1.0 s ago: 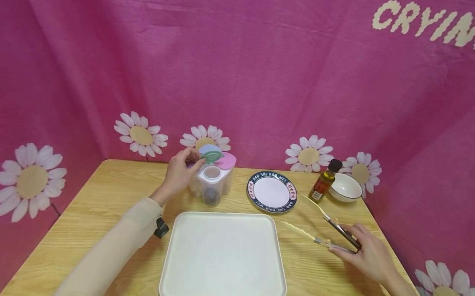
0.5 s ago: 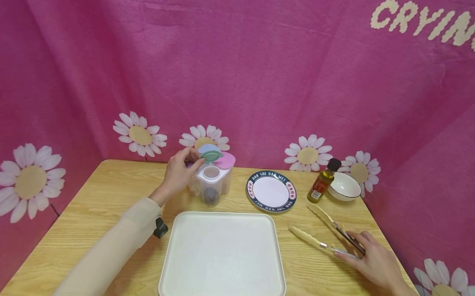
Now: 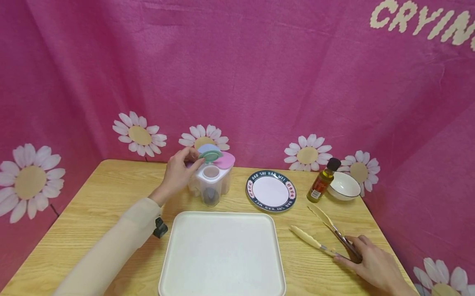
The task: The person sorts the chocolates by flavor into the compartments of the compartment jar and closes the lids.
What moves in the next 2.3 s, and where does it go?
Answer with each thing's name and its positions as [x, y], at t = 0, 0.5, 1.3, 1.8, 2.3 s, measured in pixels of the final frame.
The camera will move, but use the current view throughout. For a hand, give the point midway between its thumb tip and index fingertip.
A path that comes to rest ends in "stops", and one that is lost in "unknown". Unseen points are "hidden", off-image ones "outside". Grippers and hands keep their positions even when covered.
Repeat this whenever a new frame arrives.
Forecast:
green flip lid of the compartment jar: [211, 154] [210, 154] [211, 155] [211, 158] [209, 167]
left hand: [207, 158] [207, 158] [207, 159] [207, 160] [209, 170]
right hand: [337, 243] [316, 215] [243, 166] [220, 157] [218, 171]

